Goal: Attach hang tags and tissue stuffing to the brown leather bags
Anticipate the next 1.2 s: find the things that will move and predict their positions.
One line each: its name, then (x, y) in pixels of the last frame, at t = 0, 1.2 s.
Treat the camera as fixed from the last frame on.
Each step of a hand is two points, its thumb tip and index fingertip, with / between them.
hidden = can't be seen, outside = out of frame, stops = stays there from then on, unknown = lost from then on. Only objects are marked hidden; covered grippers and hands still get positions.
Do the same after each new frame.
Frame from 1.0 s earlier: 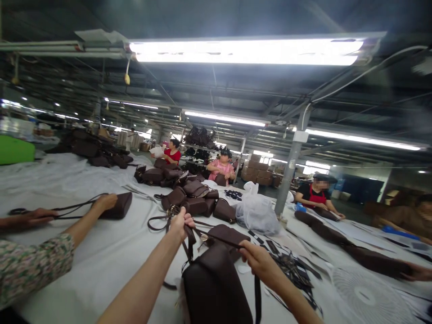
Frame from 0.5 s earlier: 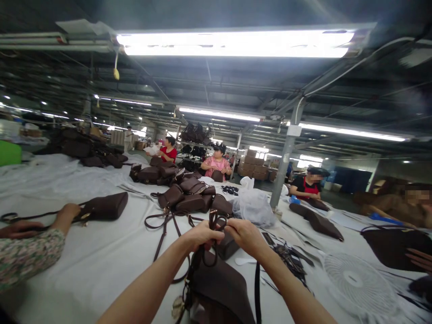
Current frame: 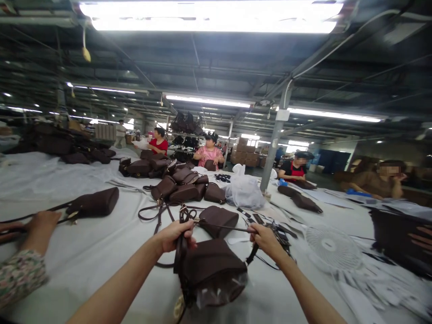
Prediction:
brown leather bag with strap: (213, 272) (230, 256)
left hand: (198, 221)/(189, 231) (210, 208)/(198, 220)
right hand: (252, 234)/(250, 238) (263, 220)/(255, 223)

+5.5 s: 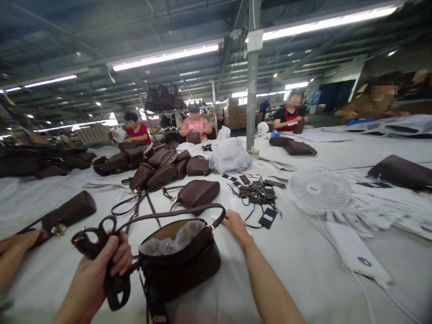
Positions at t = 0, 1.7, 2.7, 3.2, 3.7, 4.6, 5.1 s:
brown leather bag with strap: (181, 261) (175, 266) (157, 282) (138, 317) (125, 290) (142, 293) (150, 287)
white tissue paper strip: hidden hidden hidden (148, 243) (143, 271) (170, 265) (174, 262)
left hand: (126, 235)/(125, 241) (108, 234)/(114, 242) (130, 243)/(120, 256) (141, 243)/(137, 235) unknown
right hand: (219, 218)/(220, 222) (238, 203)/(240, 190) unknown

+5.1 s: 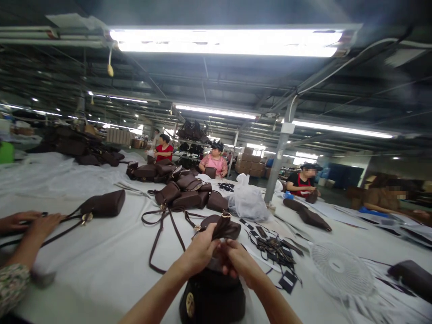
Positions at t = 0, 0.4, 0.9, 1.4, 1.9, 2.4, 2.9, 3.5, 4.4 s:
brown leather bag with strap: (213, 295) (220, 290) (214, 292) (205, 270) (217, 293) (221, 293) (220, 293) (220, 292) (216, 283)
white tissue paper strip: (237, 279) (237, 279) (231, 265) (210, 238) (226, 237) (221, 243) (222, 244) (222, 241) (218, 225)
left hand: (217, 241)/(221, 228) (215, 249)/(225, 228) (219, 233)/(225, 227) (214, 233)/(220, 236) (215, 232)/(222, 228) (215, 236)/(219, 238) (216, 239)/(219, 244) (216, 238)/(219, 242) (218, 243)/(225, 233)

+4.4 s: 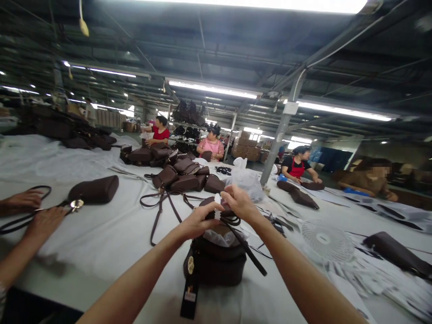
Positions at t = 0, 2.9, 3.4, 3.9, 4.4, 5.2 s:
brown leather bag with strap: (216, 259) (206, 254) (212, 256) (218, 258) stops
left hand: (217, 224)/(224, 214) (218, 273)/(222, 278) unknown

